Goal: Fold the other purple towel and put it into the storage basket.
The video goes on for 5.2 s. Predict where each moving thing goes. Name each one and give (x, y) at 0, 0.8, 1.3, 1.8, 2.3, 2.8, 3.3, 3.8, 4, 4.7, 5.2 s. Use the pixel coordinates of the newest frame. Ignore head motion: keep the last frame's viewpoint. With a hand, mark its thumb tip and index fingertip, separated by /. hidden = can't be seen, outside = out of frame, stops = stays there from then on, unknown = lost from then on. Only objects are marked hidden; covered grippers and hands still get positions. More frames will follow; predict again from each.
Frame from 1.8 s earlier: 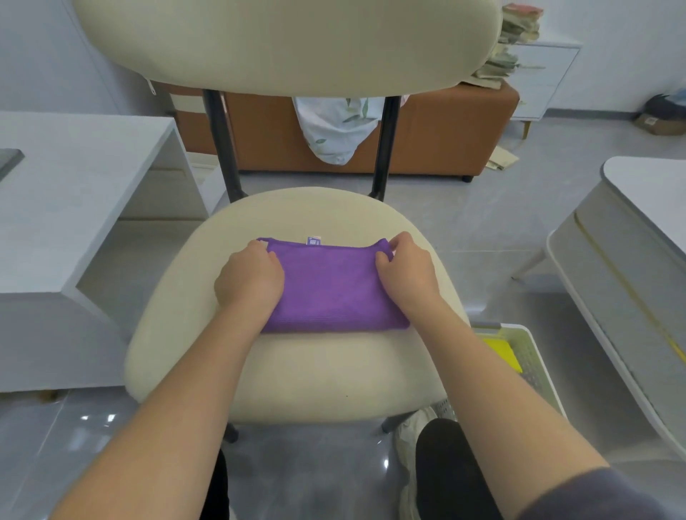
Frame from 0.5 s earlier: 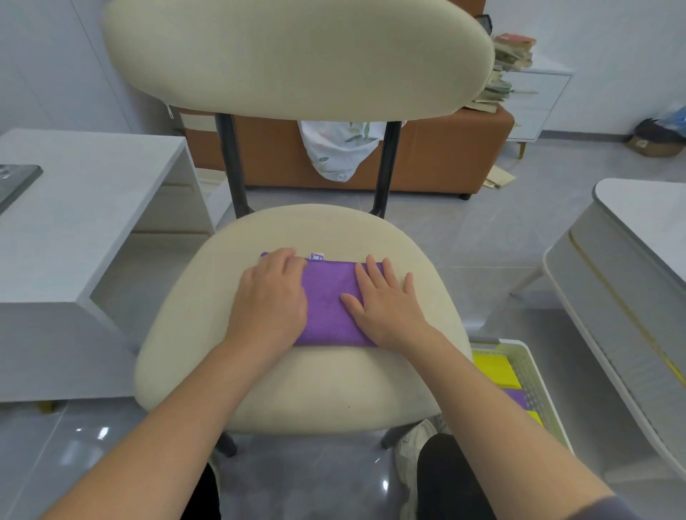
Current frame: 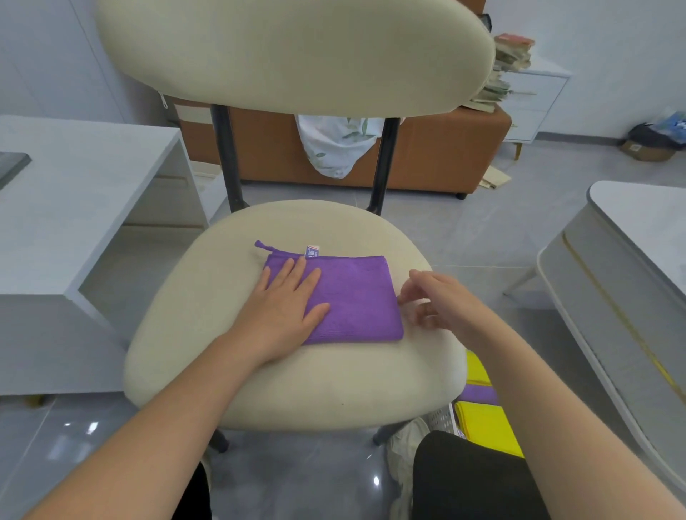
purple towel: (326, 298) (326, 298) (326, 301) (324, 298) (326, 298) (324, 299) (313, 292) (331, 290) (331, 289) (333, 286) (332, 292)
left hand: (325, 299)/(317, 262) (324, 299)/(324, 264) (325, 301)/(325, 264) (328, 294)/(326, 260) (339, 302)/(340, 265) (341, 304)/(342, 266) (312, 268)/(296, 254) (295, 278)/(288, 279) (312, 317)/(314, 287) (298, 301)/(306, 304) (280, 320)/(307, 274)
right hand: (410, 273)/(403, 294) (369, 323)/(353, 334) (394, 335)/(407, 352) (411, 286)/(413, 300) (391, 339)/(395, 349) (384, 294)/(382, 276) (370, 305)/(349, 281) (381, 294)/(363, 278) (391, 300)/(371, 266) (358, 324)/(339, 290) (355, 324)/(342, 291)

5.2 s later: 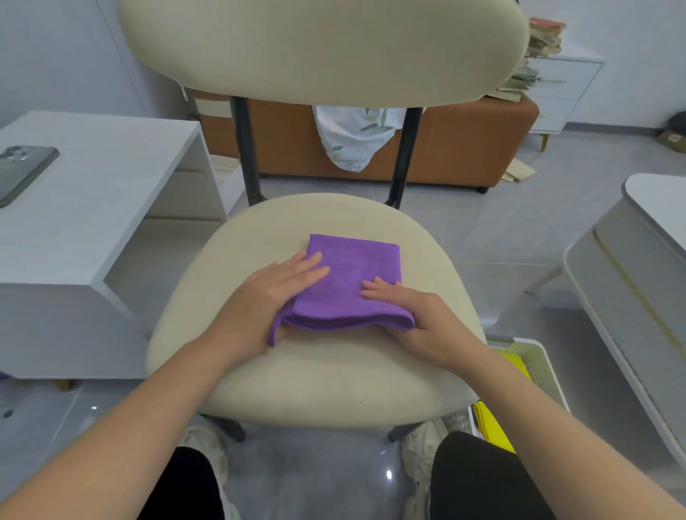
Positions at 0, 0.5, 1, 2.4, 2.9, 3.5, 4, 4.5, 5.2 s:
purple towel: (349, 287) (347, 320) (347, 325) (350, 311) (348, 308) (350, 290) (352, 291) (350, 291) (355, 289)
left hand: (298, 315)/(325, 269) (276, 352)/(326, 327) (338, 314)/(323, 272) (281, 347)/(303, 298) (312, 334)/(322, 329) (298, 262)/(290, 289) (292, 264)/(285, 258) (331, 275)/(333, 270) (338, 292)/(337, 279)
right hand: (374, 321)/(361, 287) (415, 359)/(369, 318) (371, 304)/(381, 271) (388, 348)/(367, 318) (399, 326)/(379, 321) (402, 273)/(404, 296) (410, 275)/(414, 271) (370, 287)/(367, 266) (391, 290)/(372, 257)

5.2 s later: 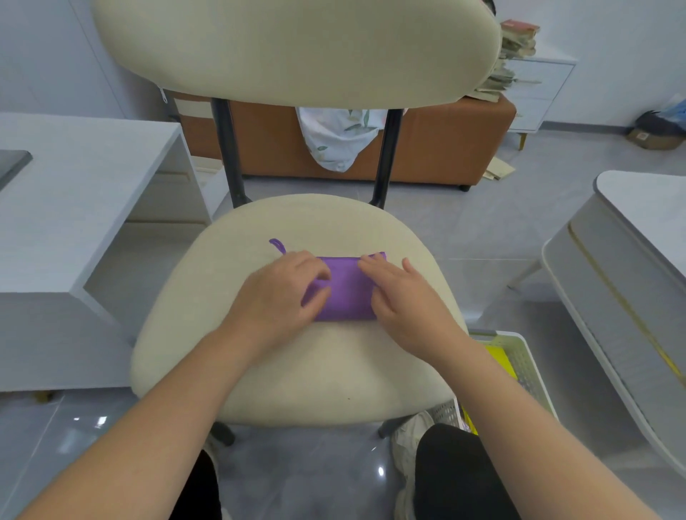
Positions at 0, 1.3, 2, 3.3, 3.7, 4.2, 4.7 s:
purple towel: (341, 287) (344, 334) (356, 294) (373, 294) (358, 308) (346, 299) (341, 299)
left hand: (324, 291)/(323, 278) (333, 301)/(312, 296) (334, 271)/(346, 272) (348, 325)/(342, 280) (314, 273)/(310, 287) (287, 293)/(301, 277) (282, 294)/(297, 278)
right hand: (377, 288)/(357, 256) (349, 269)/(352, 280) (388, 246)/(384, 244) (409, 274)/(396, 259) (407, 250)/(398, 269) (391, 301)/(388, 268) (381, 317)/(369, 311)

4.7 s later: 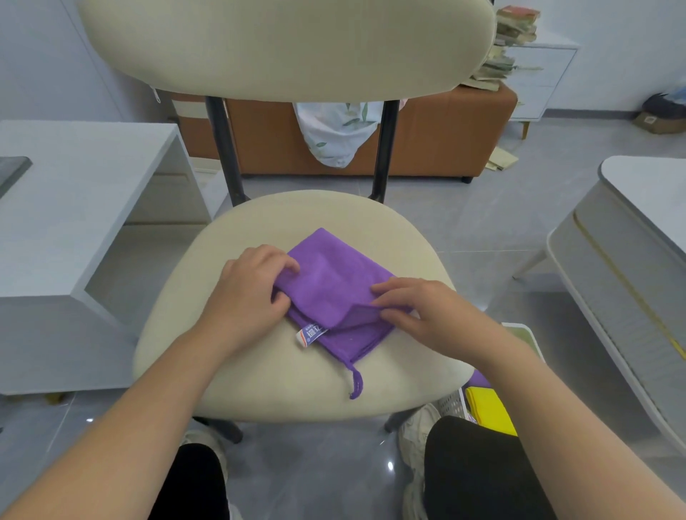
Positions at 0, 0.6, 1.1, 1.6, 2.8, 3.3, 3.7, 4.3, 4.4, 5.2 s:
purple towel: (340, 295) (333, 291) (334, 294) (335, 294) (351, 288) (382, 203) (372, 256) (352, 297) (346, 298) (331, 283)
left hand: (281, 291)/(295, 274) (343, 345)/(334, 344) (347, 318)/(334, 321) (352, 295)/(344, 296) (305, 252)/(311, 250) (214, 106)/(229, 113) (196, 120)/(209, 126) (191, 171)/(206, 200) (207, 208)/(218, 240) (327, 266)/(319, 240)
right hand: (381, 312)/(368, 306) (364, 325)/(359, 326) (360, 309)/(356, 320) (365, 299)/(372, 316) (385, 321)/(392, 324) (539, 150)/(513, 157) (586, 139)/(549, 174) (539, 186)/(523, 229) (490, 221)/(487, 261) (343, 261)/(355, 235)

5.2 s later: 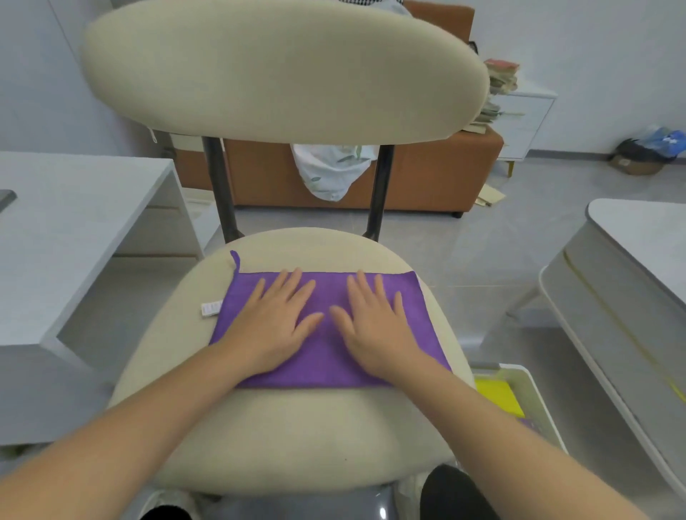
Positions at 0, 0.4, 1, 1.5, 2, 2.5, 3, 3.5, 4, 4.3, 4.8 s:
purple towel: (327, 328) (327, 328) (333, 335) (347, 369) (367, 381) (371, 365) (368, 343) (367, 347) (367, 347) (367, 347) (357, 351)
left hand: (322, 312)/(313, 282) (223, 314)/(201, 301) (243, 374)/(230, 398) (254, 456)/(287, 395) (242, 463)/(269, 391) (300, 349)/(314, 356) (303, 309)/(293, 322) (379, 348)/(369, 307) (374, 335)/(374, 292) (367, 340)/(361, 299) (318, 326)/(320, 326)
right hand: (339, 306)/(351, 277) (347, 307)/(350, 277) (286, 397)/(282, 337) (335, 461)/(285, 416) (412, 431)/(380, 409) (428, 349)/(419, 360) (420, 314)/(436, 333) (438, 311)/(425, 334) (442, 325)/(438, 302) (409, 342)/(417, 309) (401, 399)/(372, 368)

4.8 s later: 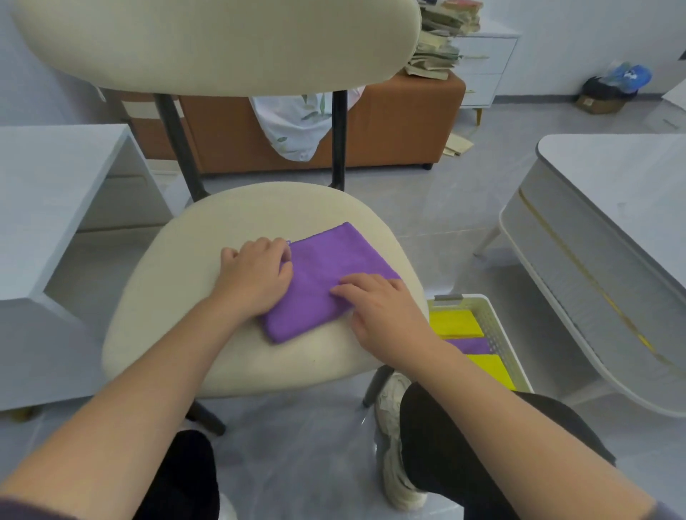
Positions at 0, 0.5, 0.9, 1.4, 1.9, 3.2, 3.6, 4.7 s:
purple towel: (322, 281) (321, 302) (322, 300) (325, 299) (330, 298) (331, 267) (330, 259) (347, 283)
left hand: (285, 263)/(288, 264) (293, 356)/(297, 312) (292, 347)/(300, 319) (282, 348)/(299, 290) (286, 325)/(312, 303) (310, 272)/(315, 270) (292, 264)/(309, 257) (325, 247)/(313, 232)
right hand: (359, 313)/(334, 292) (384, 346)/(339, 294) (367, 365)/(344, 301) (359, 329)/(343, 294) (365, 333)/(344, 302) (379, 253)/(353, 236) (366, 269)/(357, 248) (340, 226)/(345, 233)

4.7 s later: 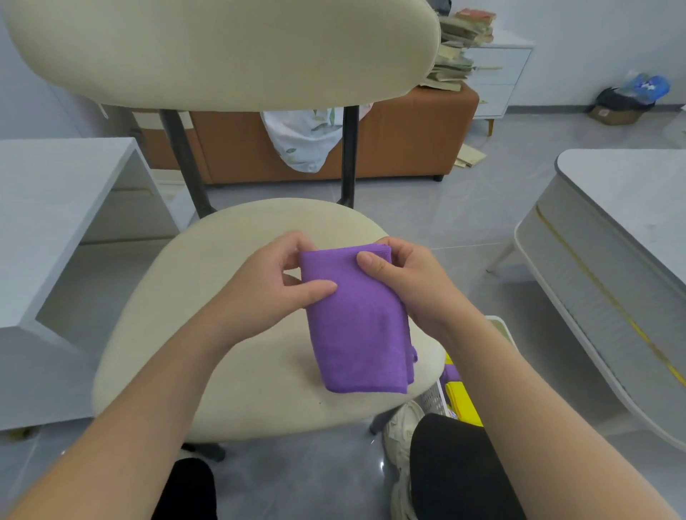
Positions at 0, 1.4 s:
purple towel: (358, 318) (515, 330)
left hand: (334, 279)/(321, 262) (484, 304)/(472, 306)
right hand: (351, 256)/(356, 263) (552, 310)/(546, 333)

